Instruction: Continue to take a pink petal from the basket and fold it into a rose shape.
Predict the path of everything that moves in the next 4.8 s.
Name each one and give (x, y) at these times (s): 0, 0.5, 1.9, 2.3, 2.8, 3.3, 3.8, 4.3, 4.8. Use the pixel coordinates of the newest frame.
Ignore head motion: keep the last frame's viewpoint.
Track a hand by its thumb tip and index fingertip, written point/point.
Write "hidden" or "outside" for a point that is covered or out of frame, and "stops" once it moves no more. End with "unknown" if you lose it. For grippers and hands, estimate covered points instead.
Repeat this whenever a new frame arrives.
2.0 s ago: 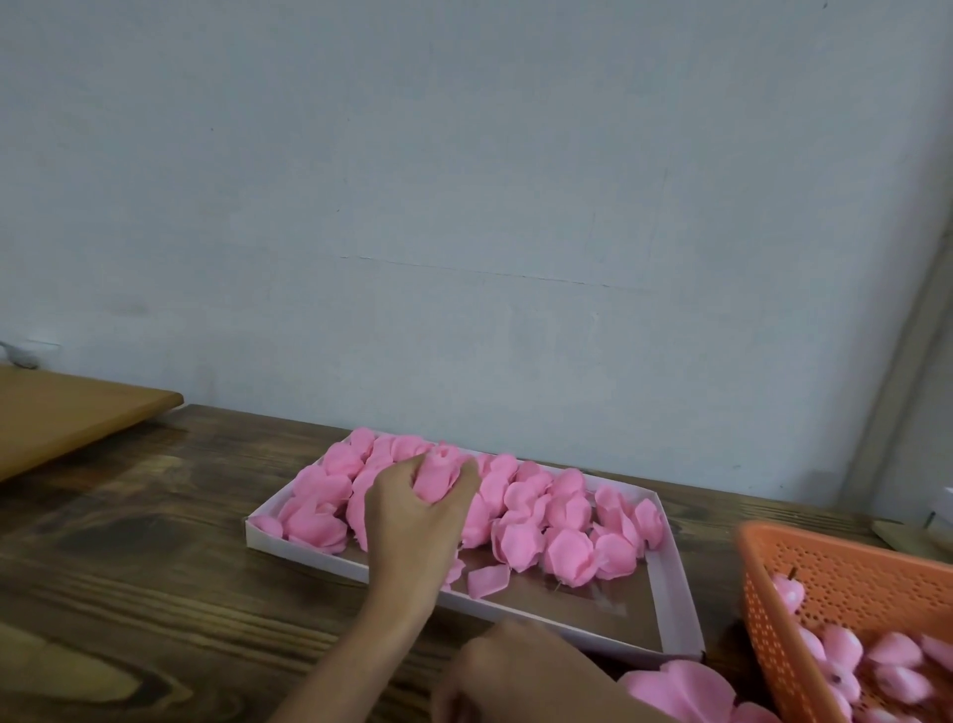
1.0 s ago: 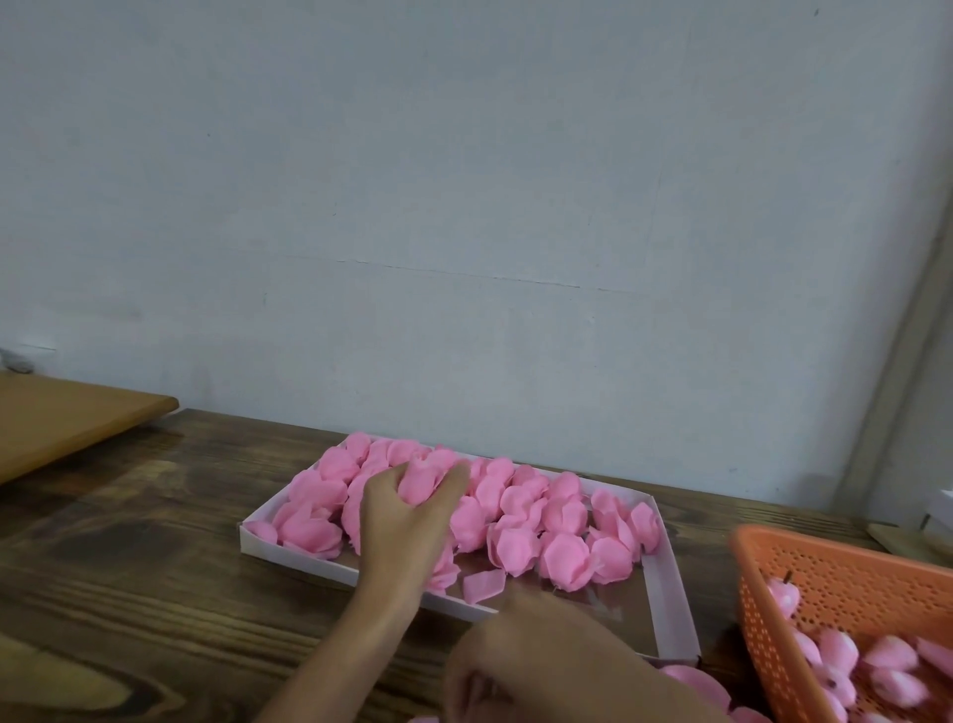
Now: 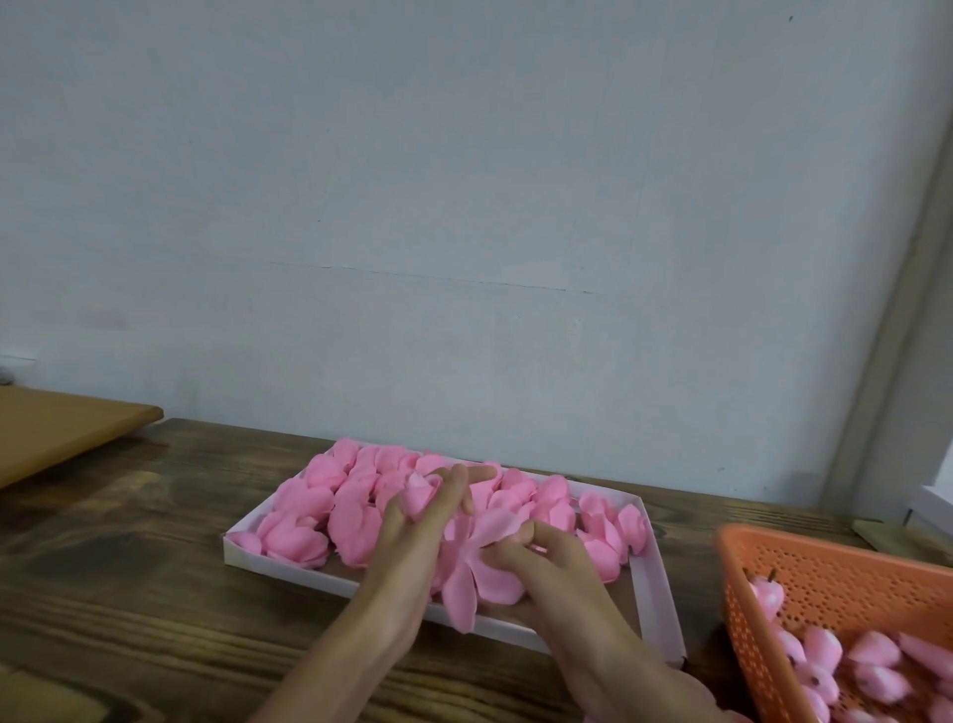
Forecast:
pink rose bud: (418, 493) (412, 495) (449, 521) (452, 530) (417, 518) (432, 520) (448, 515) (445, 506) (457, 511)
pink petal layer: (476, 564) (473, 551) (491, 545) (494, 549) (473, 512) stops
pink petal layer: (482, 566) (479, 557) (495, 550) (500, 552) (519, 538) (506, 556) (512, 553) (520, 544) (523, 540)
left hand: (455, 457)/(488, 471) (448, 456)/(484, 492) (458, 519)/(481, 530) (458, 528)/(484, 537) (434, 449)/(428, 494) (423, 451)/(444, 498) (452, 454)/(487, 480) (431, 442)/(479, 494) (445, 466)/(508, 500)
right hand: (487, 557)/(494, 565) (477, 549)/(494, 560) (460, 541)/(440, 484) (467, 544)/(435, 506) (489, 541)/(481, 534) (459, 552)/(455, 533) (465, 550)/(465, 516) (475, 528)/(480, 522) (475, 534)/(476, 496)

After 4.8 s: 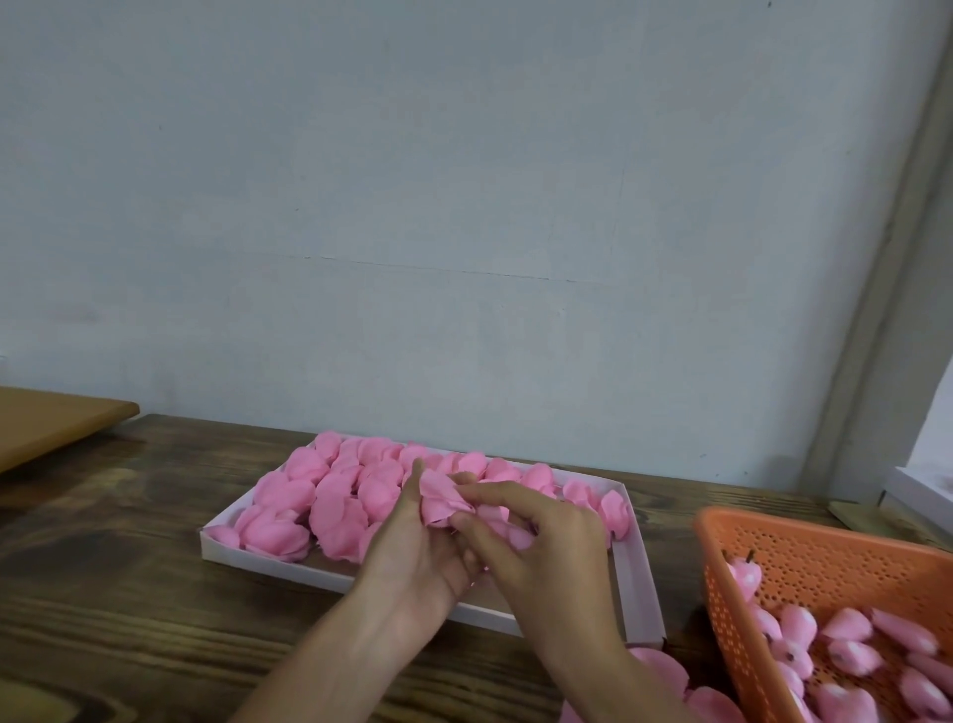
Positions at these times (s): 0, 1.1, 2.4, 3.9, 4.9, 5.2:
pink rose bud: (438, 499) (430, 505) (431, 510) (455, 483) (459, 479) (459, 467)
pink petal layer: (447, 496) (444, 501) (443, 516) (465, 505) (462, 498) (454, 499)
pink petal layer: (503, 526) (498, 533) (489, 555) (505, 528) (514, 519) (511, 521)
left hand: (426, 454)/(489, 486) (427, 467)/(481, 479) (424, 465)/(481, 505) (451, 493)/(466, 490) (450, 474)/(457, 470) (438, 463)/(431, 447)
right hand: (455, 521)/(456, 484) (457, 527)/(455, 478) (468, 517)/(457, 533) (495, 479)/(492, 497) (498, 485)/(497, 498) (496, 490)/(487, 493)

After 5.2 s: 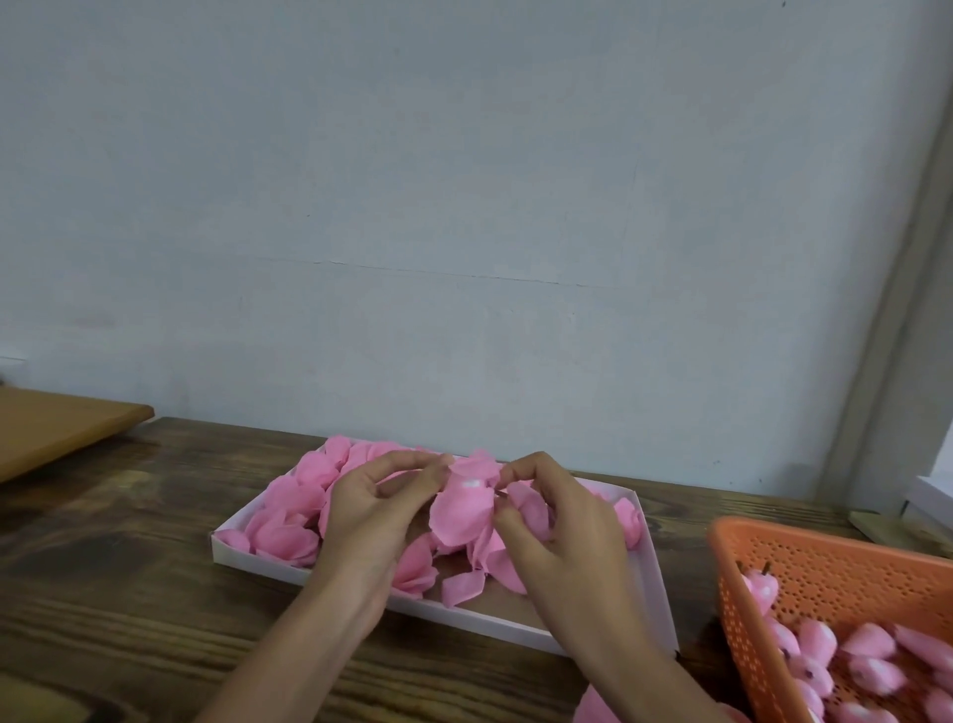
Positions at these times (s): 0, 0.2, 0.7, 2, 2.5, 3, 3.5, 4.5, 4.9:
pink rose bud: (468, 474) (462, 472) (456, 485) (434, 487) (475, 496) (513, 438) (506, 459) (481, 486) (485, 482)
pink petal layer: (463, 507) (460, 508) (459, 532) (449, 534) (466, 553) (481, 512) (475, 511) (466, 545) (465, 542)
pink petal layer: (520, 531) (512, 531) (503, 569) (463, 715) stops
left hand: (446, 470)/(440, 454) (442, 458)/(426, 442) (453, 452)/(456, 460) (426, 464)/(426, 459) (467, 486)/(468, 466) (481, 470)/(481, 479) (448, 467)/(453, 443) (460, 466)/(466, 453) (475, 480)/(477, 456)
right hand: (505, 498)/(496, 502) (498, 500)/(491, 491) (483, 483)/(465, 499) (429, 610)/(455, 621) (461, 510)/(464, 472) (504, 462)/(506, 437) (495, 480)/(495, 456) (468, 515)/(480, 488) (469, 509)/(484, 464)

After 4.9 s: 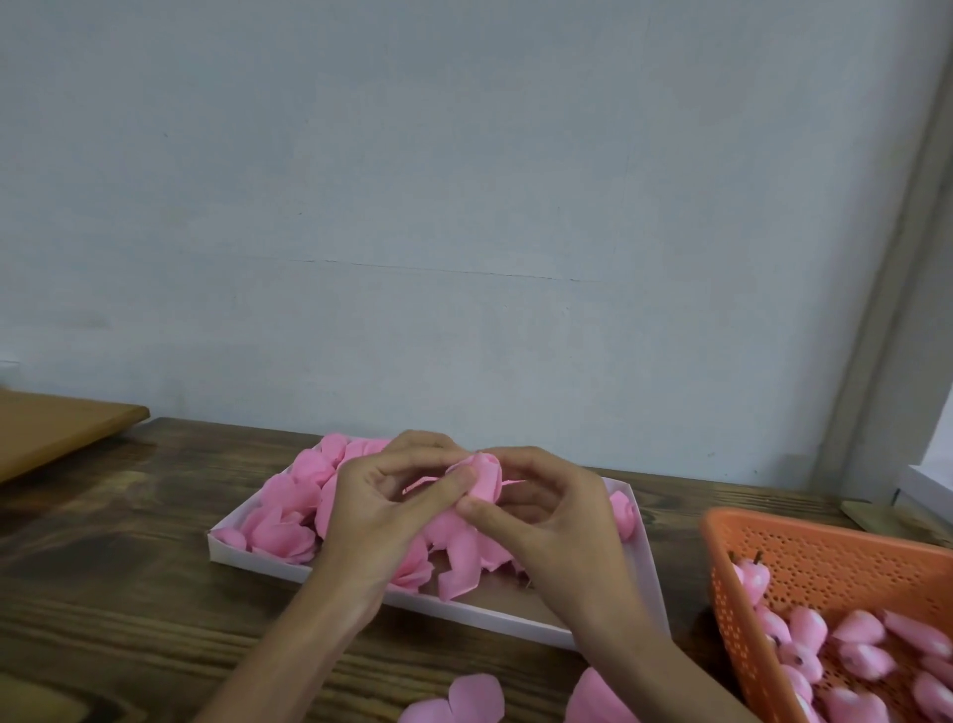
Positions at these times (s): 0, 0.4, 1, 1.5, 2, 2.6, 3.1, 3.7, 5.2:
pink rose bud: (476, 477) (497, 455) (474, 481) (494, 473) (454, 511) (439, 522) (393, 526) (415, 513) (387, 513)
pink petal layer: (457, 537) (475, 519) (448, 538) (473, 534) (448, 581) (461, 591) (435, 577) (426, 548) (412, 526)
left hand: (466, 475)/(468, 452) (462, 481)/(458, 458) (450, 457)/(456, 454) (485, 477)/(479, 449) (437, 437)/(462, 456) (418, 448)/(465, 498) (377, 464)/(402, 498) (409, 452)/(434, 502) (370, 450)/(394, 472)
right hand: (461, 504)/(476, 459) (483, 480)/(487, 456) (458, 504)/(471, 480) (468, 489)/(494, 472) (426, 538)/(459, 509) (426, 559)/(444, 545) (453, 622)/(405, 562) (410, 564)/(422, 544) (423, 552)/(452, 537)

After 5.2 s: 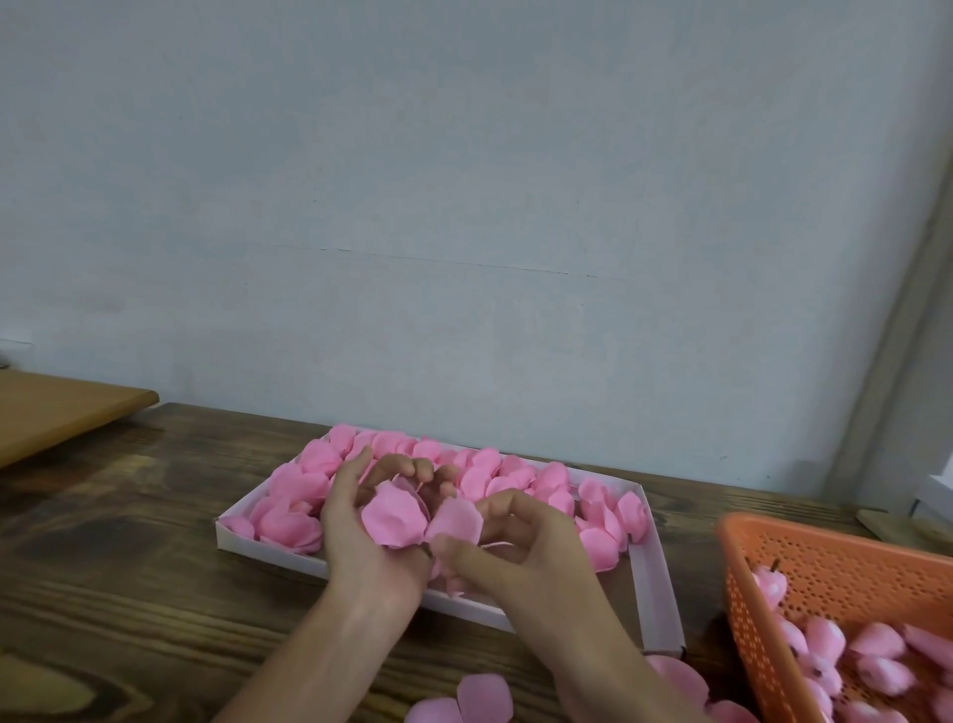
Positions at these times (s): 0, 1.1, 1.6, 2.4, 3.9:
pink rose bud: (399, 507) (425, 520) (425, 517) (399, 521) (392, 512)
pink petal layer: (424, 520) (432, 526) (429, 525) (402, 536) (395, 526)
pink petal layer: (465, 705) (465, 705) (465, 705) (465, 705) (450, 627)
left hand: (383, 442)/(407, 465) (410, 453)/(443, 486) (412, 449)/(448, 479) (393, 435)/(399, 480) (394, 427)/(378, 478)
right hand: (437, 547)/(465, 534) (434, 544)/(451, 538) (446, 544)/(447, 536) (444, 556)/(434, 550) (437, 625)/(442, 576)

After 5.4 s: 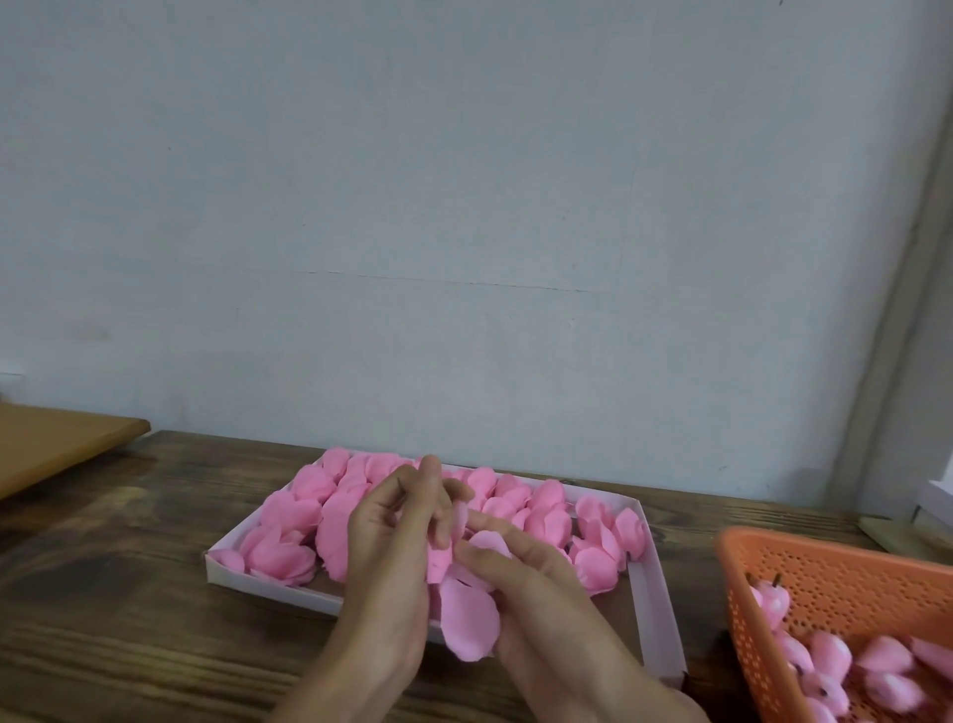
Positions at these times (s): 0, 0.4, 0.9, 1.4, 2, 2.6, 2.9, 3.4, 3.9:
pink rose bud: (438, 549) (427, 539) (436, 545) (498, 486) (459, 523) (468, 513) (514, 476) (479, 512) (483, 512)
pink petal layer: (471, 593) (463, 598) (475, 605) (482, 560) (474, 557) (462, 577) (492, 539) (447, 550) (466, 567)
left hand: (430, 460)/(437, 531) (415, 451)/(454, 469) (375, 454)/(456, 455) (478, 521)/(477, 506) (459, 489)/(456, 497) (434, 446)/(472, 481) (483, 507)/(467, 468) (456, 490)/(457, 481) (446, 467)/(472, 475)
right hand: (451, 554)/(430, 525) (422, 581)/(426, 529) (428, 584)/(439, 540) (485, 512)/(505, 469) (452, 552)/(454, 512) (458, 545)/(464, 503) (494, 507)/(513, 458) (462, 536)/(470, 493) (459, 539)/(472, 510)

